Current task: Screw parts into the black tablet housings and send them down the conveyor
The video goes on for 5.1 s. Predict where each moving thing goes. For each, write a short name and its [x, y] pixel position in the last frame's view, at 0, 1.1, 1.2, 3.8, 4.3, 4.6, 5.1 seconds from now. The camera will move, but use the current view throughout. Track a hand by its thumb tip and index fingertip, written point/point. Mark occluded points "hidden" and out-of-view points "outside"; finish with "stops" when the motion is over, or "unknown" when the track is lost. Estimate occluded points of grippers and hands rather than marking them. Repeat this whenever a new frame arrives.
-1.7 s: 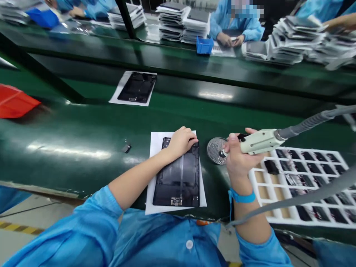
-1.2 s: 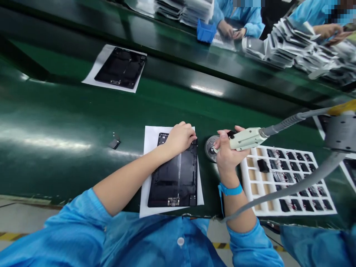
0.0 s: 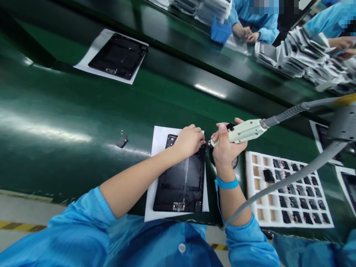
pale green electric screwdriver: [245, 131] [271, 141] [270, 140] hidden [247, 153] [237, 146] [240, 149]
black tablet housing on white sheet: [181, 175] [181, 175] [181, 175] [178, 153] [174, 80] [166, 77] [155, 72]
left hand: [203, 141]/[201, 143] [201, 140]/[200, 143] [201, 140]/[200, 143] [171, 159]/[168, 154] [196, 74]/[186, 77] unknown
right hand: [222, 123]/[234, 121] [251, 130]/[264, 129] [249, 130]/[262, 129] unknown

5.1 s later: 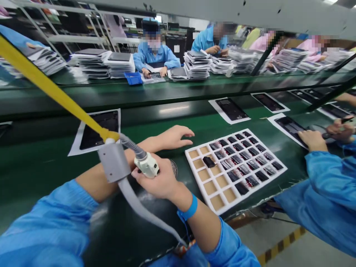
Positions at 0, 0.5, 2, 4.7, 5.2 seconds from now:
pale green electric screwdriver: [147, 165] [179, 148] [148, 159] [155, 167] [145, 164]
left hand: [192, 146]/[195, 140] [160, 194]/[162, 163] [160, 171]/[165, 162] unknown
right hand: [130, 176]/[134, 170] [160, 153]/[168, 143] [134, 172]/[138, 162] [134, 177]/[139, 174] unknown

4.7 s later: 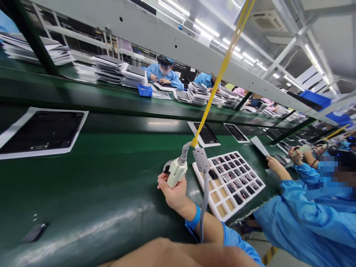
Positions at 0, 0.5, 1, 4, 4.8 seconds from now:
pale green electric screwdriver: [176, 172] [166, 169] [156, 166] [163, 177] [163, 174]

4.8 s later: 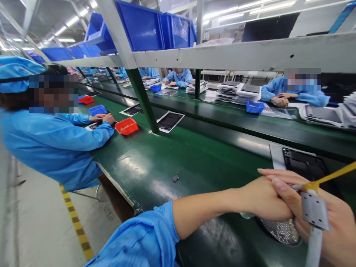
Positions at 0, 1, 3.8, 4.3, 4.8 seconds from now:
pale green electric screwdriver: [267, 204] [263, 203] [262, 201] [258, 199] [259, 198]
left hand: [290, 213]/[301, 212] [297, 206]/[299, 208] [296, 206]/[283, 202] [296, 203]/[283, 199] [293, 201]/[282, 198]

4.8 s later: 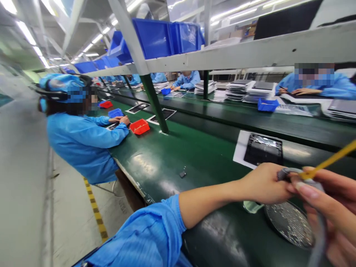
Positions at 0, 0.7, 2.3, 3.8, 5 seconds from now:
pale green electric screwdriver: [264, 193] [267, 191] [316, 217] outside outside
black tablet housing on white sheet: [264, 151] [264, 151] hidden [233, 212] [233, 212]
left hand: [300, 196]/[288, 193] [298, 187]/[286, 189] unknown

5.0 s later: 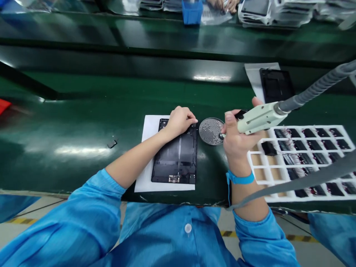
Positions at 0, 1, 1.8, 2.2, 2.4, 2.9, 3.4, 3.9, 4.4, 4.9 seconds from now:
pale green electric screwdriver: [259, 119] [222, 93] [241, 94] [233, 98] [233, 97] [219, 94] [214, 95] [243, 113] [246, 114] [212, 106]
left hand: [195, 120]/[195, 122] [196, 119]/[197, 122] [197, 120]/[197, 122] [197, 119]/[197, 122] [197, 119]/[197, 122] [195, 119]/[198, 122] [193, 119]/[197, 122] [197, 123]/[196, 124] [193, 131]/[188, 131] [192, 128]/[190, 131]
right hand: [229, 112]/[251, 96] [196, 94]/[216, 80] [208, 94]/[227, 79] [208, 96]/[225, 84] [209, 97]/[224, 88] [195, 95]/[212, 82] [190, 95]/[205, 84] [208, 106]/[230, 95] [211, 110]/[232, 98] [186, 107]/[205, 93]

